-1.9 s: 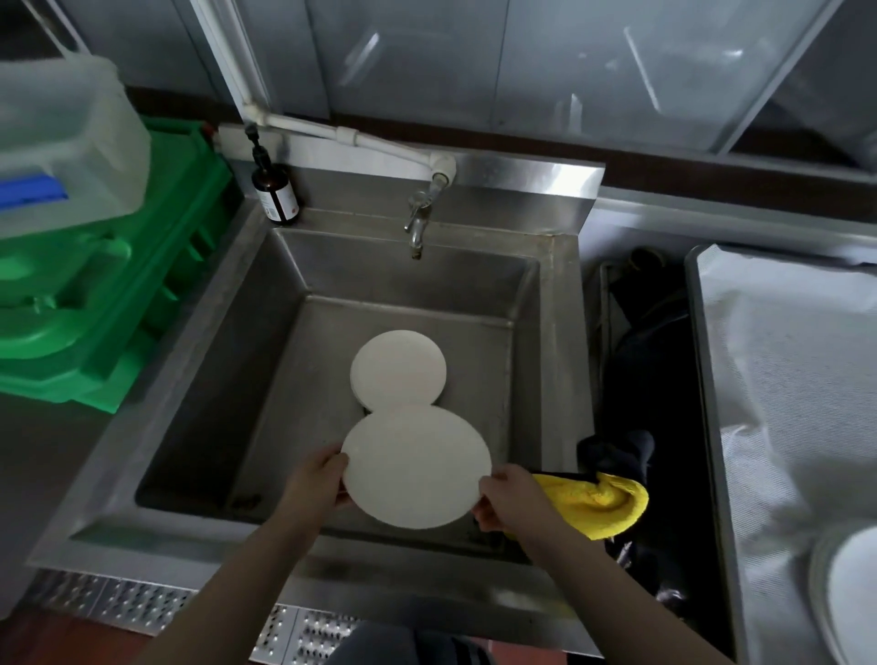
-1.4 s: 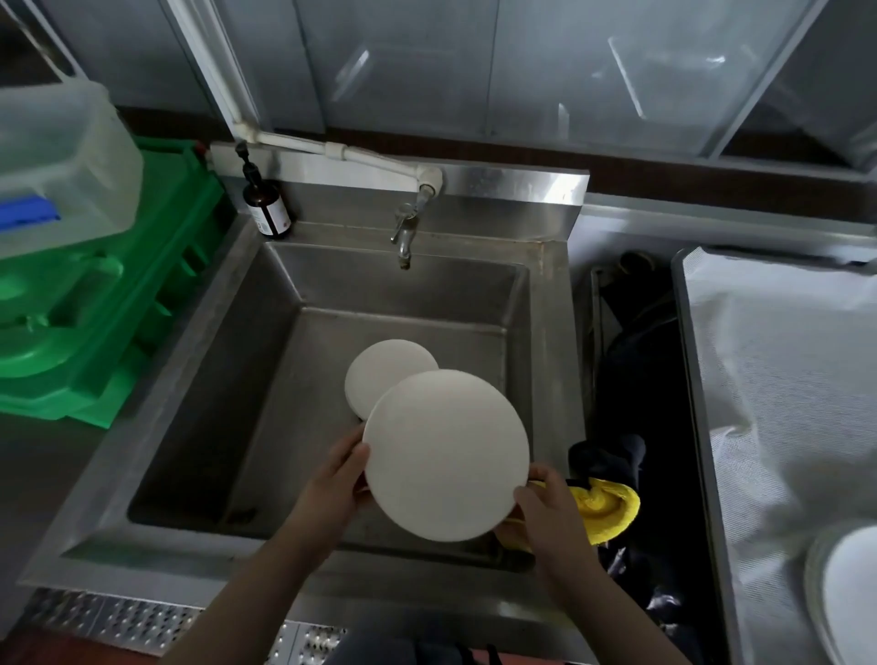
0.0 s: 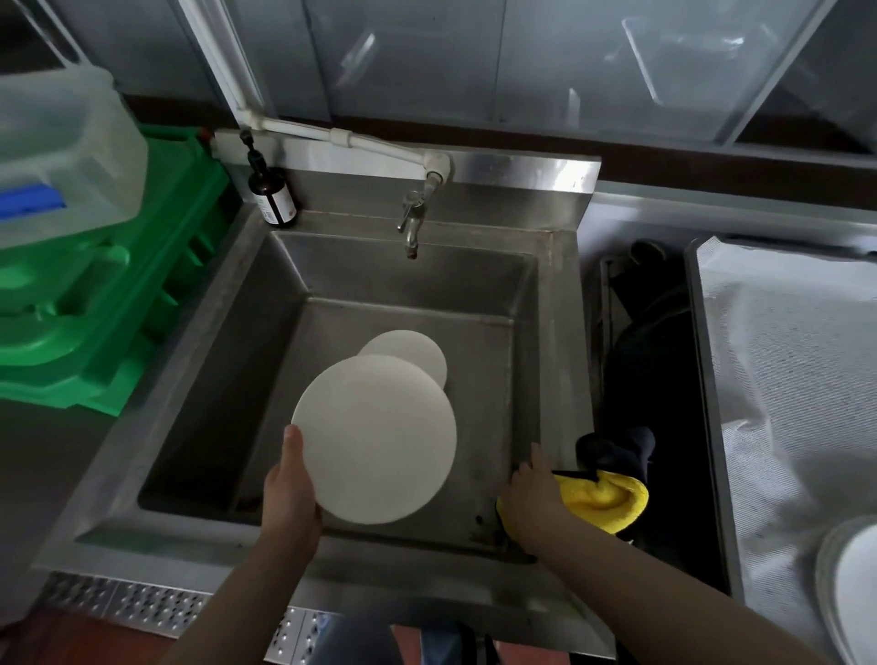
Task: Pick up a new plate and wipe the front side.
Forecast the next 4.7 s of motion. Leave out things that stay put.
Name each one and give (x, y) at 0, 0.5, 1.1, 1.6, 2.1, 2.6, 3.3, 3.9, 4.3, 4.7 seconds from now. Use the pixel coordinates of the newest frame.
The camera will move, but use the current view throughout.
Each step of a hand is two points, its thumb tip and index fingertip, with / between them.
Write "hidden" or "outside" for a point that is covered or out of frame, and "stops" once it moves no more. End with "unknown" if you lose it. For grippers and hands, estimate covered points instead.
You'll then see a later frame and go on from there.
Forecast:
white round plate: (374, 439) (362, 447) (389, 453) (432, 446) (455, 467) (470, 512) (469, 513) (446, 474) (447, 480) (467, 503)
yellow and black cloth: (595, 499) (587, 500) (558, 499) (566, 499) (553, 481) (500, 425) (572, 450) (556, 453) (560, 457) (569, 460)
left hand: (294, 426)/(315, 430) (281, 434)/(301, 438) (310, 427)/(336, 438) (350, 406)/(380, 414) (381, 413)/(401, 424) (408, 432)/(421, 480) (405, 438)/(418, 474) (378, 420)/(402, 455) (385, 419)/(406, 451) (413, 428)/(433, 467)
right hand: (511, 499)/(496, 457) (512, 501)/(509, 497) (538, 454)/(508, 423) (534, 442)/(540, 444) (531, 454)/(530, 435) (491, 422)/(487, 409) (472, 407)/(470, 398) (516, 448)/(516, 429) (514, 465)/(514, 445) (470, 427)/(467, 409)

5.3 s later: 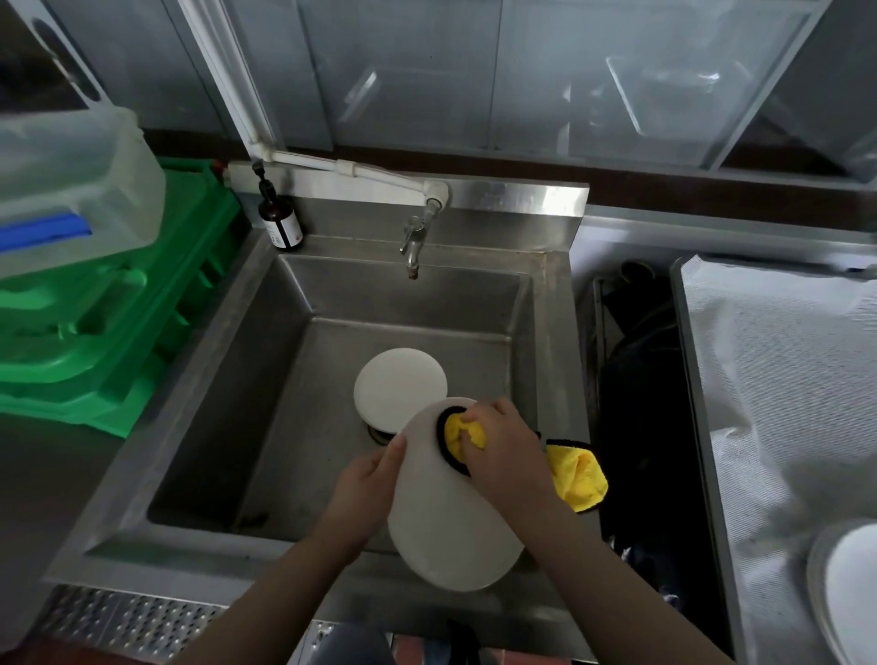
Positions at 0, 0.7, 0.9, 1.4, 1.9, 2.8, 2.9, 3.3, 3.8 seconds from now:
white round plate: (456, 495) (445, 459) (449, 460) (475, 463) (479, 460) (470, 436) (475, 438) (485, 450) (487, 454)
yellow and black cloth: (565, 473) (536, 486) (538, 488) (539, 471) (556, 481) (539, 497) (537, 499) (525, 484) (518, 493)
left hand: (401, 435)/(419, 477) (379, 417)/(407, 428) (382, 422)/(408, 429) (431, 457)/(447, 456) (440, 465)/(454, 451) (430, 455)/(437, 431) (444, 453)/(441, 431) (449, 456)/(460, 437) (445, 462)/(459, 448)
right hand: (466, 429)/(464, 417) (510, 460)/(509, 449) (518, 462)/(517, 446) (486, 431)/(485, 414) (447, 436)/(443, 417) (529, 442)/(525, 424) (526, 445)/(523, 428) (482, 440)/(478, 421) (450, 433)/(443, 413)

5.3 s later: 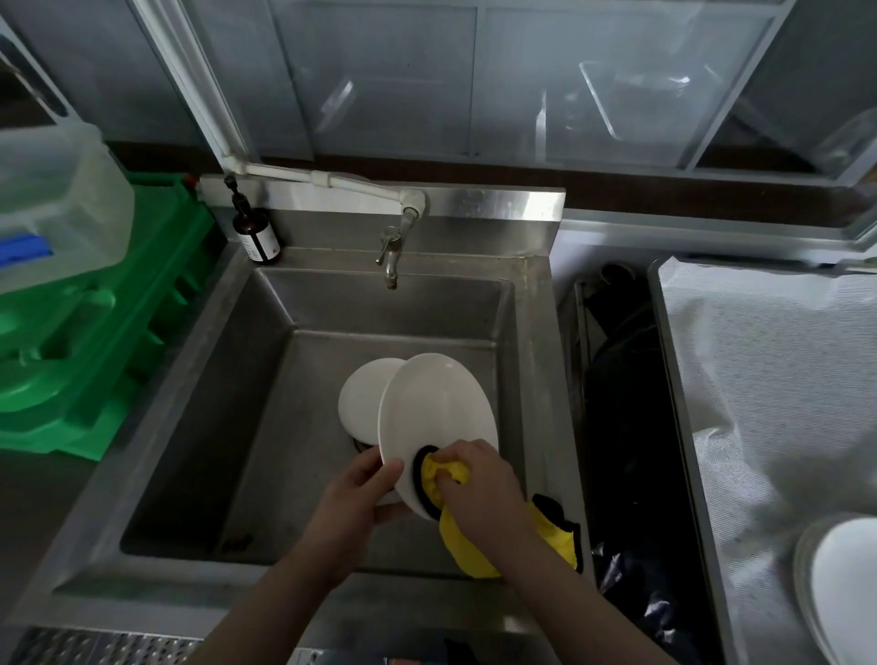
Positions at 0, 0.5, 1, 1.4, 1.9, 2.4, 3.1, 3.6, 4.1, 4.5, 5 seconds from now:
white round plate: (437, 436) (454, 441) (437, 438) (432, 431) (431, 426) (430, 430) (415, 416) (425, 421) (441, 431) (450, 457) (455, 460)
yellow and black cloth: (473, 535) (463, 534) (474, 537) (490, 534) (464, 535) (435, 536) (466, 516) (501, 527) (546, 515) (569, 512) (563, 517)
left hand: (398, 460)/(412, 448) (413, 464)/(426, 448) (393, 458)/(408, 446) (387, 458)/(403, 442) (395, 455)/(408, 436) (398, 460)/(411, 445) (376, 444)/(388, 427) (385, 450)/(398, 435) (374, 449)/(396, 438) (376, 451)/(398, 442) (380, 453)/(404, 447)
right hand: (441, 468)/(433, 454) (423, 462)/(414, 448) (456, 487)/(441, 472) (481, 480)/(472, 472) (457, 487)/(447, 478) (418, 489)/(416, 471) (451, 495)/(445, 478) (492, 484)/(485, 465) (557, 457)/(568, 448) (611, 459)/(623, 436) (603, 492)/(615, 459)

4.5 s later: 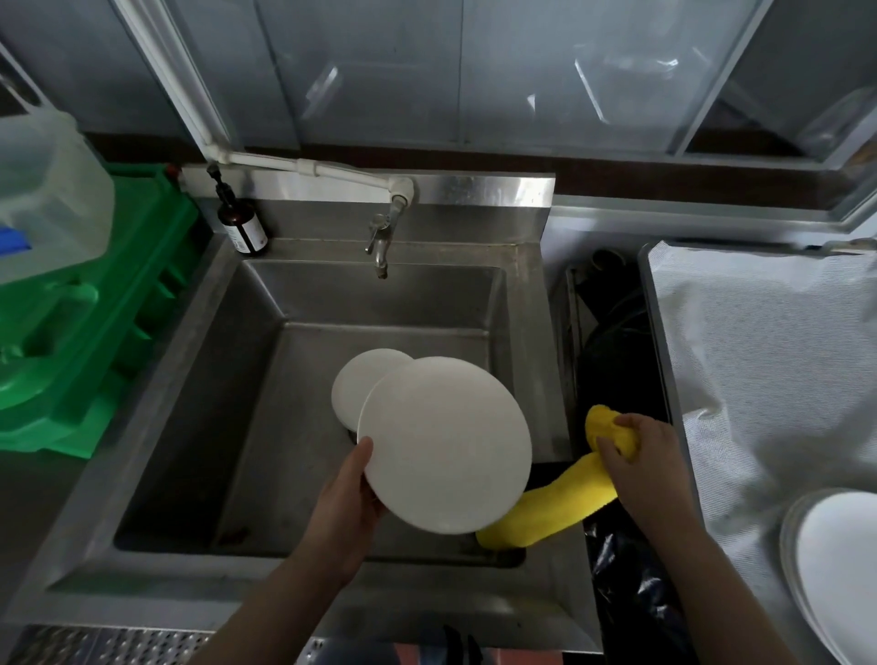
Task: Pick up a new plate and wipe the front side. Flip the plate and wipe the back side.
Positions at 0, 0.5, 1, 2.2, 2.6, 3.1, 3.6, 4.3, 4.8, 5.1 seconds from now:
white round plate: (444, 444) (448, 447) (461, 447) (485, 475) (476, 475) (469, 478) (451, 466) (383, 458) (371, 459) (370, 454)
yellow and black cloth: (562, 495) (556, 501) (591, 456) (591, 456) (591, 456) (591, 456) (591, 456) (567, 478) (559, 486) (559, 487)
left hand: (370, 440)/(392, 431) (374, 442)/(398, 435) (381, 434)/(404, 433) (404, 401)/(444, 430) (391, 391)/(423, 402) (391, 406)/(423, 415) (373, 407)/(403, 412) (305, 416)/(330, 428) (295, 418)/(325, 429) (297, 414)/(326, 426)
right hand: (602, 442)/(615, 419) (595, 475)/(606, 442) (557, 427)/(541, 418) (552, 422)/(508, 454) (531, 434)/(522, 451) (537, 424)/(520, 418) (550, 435)/(542, 422) (492, 505)/(490, 477) (489, 505)/(497, 490) (496, 520)/(499, 516)

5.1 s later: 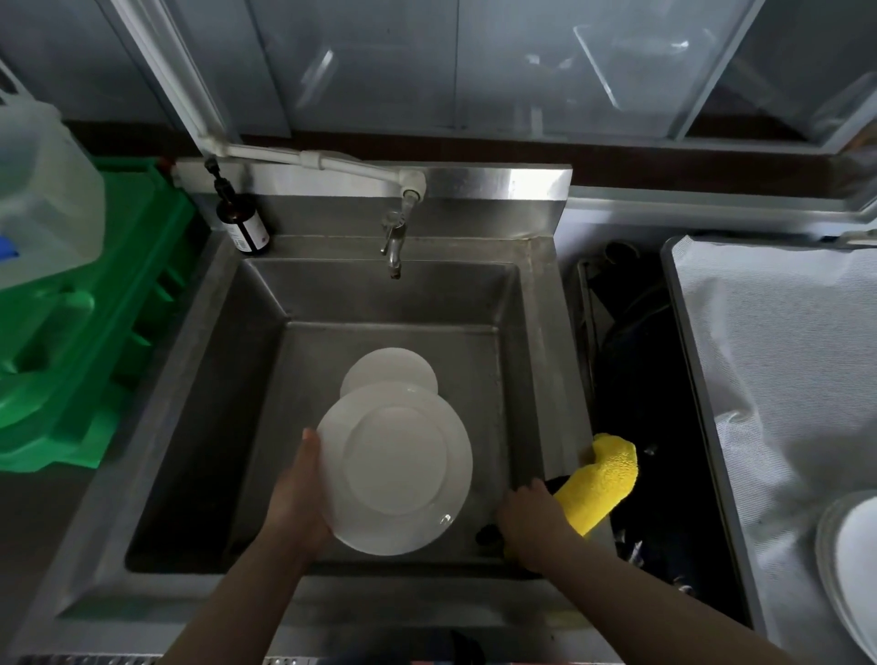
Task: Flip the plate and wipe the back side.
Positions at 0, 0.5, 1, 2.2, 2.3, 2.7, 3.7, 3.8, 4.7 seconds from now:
white round plate: (393, 468) (384, 458) (410, 467) (454, 508) (451, 508) (443, 500) (442, 495) (444, 498) (438, 489)
yellow and black cloth: (586, 494) (554, 518) (572, 487) (567, 488) (580, 500) (537, 497) (540, 496) (541, 497) (514, 506)
left hand: (316, 427)/(345, 438) (304, 418)/(333, 433) (332, 418)/(361, 437) (399, 439)/(428, 456) (401, 442)/(429, 461) (386, 444)/(414, 455) (393, 438)/(421, 461) (396, 437)/(424, 462) (376, 431)/(404, 449)
right hand: (521, 527)/(523, 522) (514, 506)/(505, 483) (582, 466)/(541, 445) (457, 420)/(456, 407) (437, 431)/(437, 414) (473, 407)/(473, 397) (485, 411)/(485, 421) (465, 414)/(467, 412) (494, 423)/(492, 437)

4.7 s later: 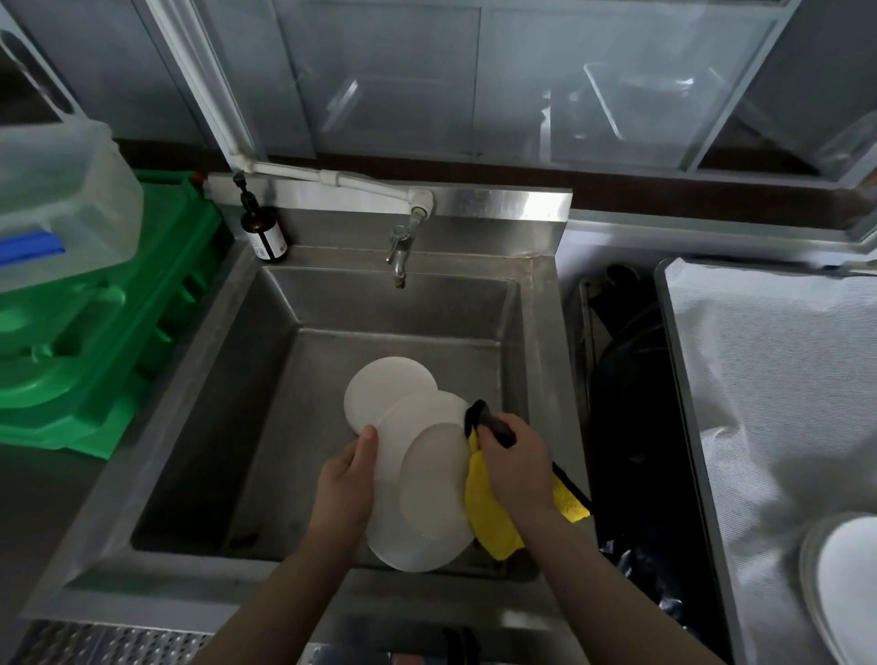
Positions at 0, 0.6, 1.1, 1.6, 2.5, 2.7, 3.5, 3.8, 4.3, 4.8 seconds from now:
white round plate: (425, 481) (433, 475) (438, 471) (437, 458) (436, 470) (435, 467) (432, 464) (429, 457) (424, 454) (428, 448)
yellow and black cloth: (496, 500) (493, 499) (525, 498) (524, 511) (509, 503) (514, 519) (510, 496) (528, 499) stops
left hand: (370, 422)/(396, 443) (383, 419)/(403, 433) (380, 436)/(404, 439) (378, 434)/(403, 437) (363, 428)/(387, 435) (361, 430)/(386, 434) (362, 432)/(387, 429) (356, 429)/(380, 429) (346, 428)/(371, 437) (348, 424)/(375, 432)
right hand: (483, 424)/(480, 436) (482, 426)/(478, 433) (429, 445)/(427, 431) (391, 499)/(386, 481) (464, 426)/(463, 410) (483, 414)/(483, 404) (454, 442)/(453, 425) (423, 471)/(422, 455) (399, 526)/(396, 505) (406, 510)/(400, 486)

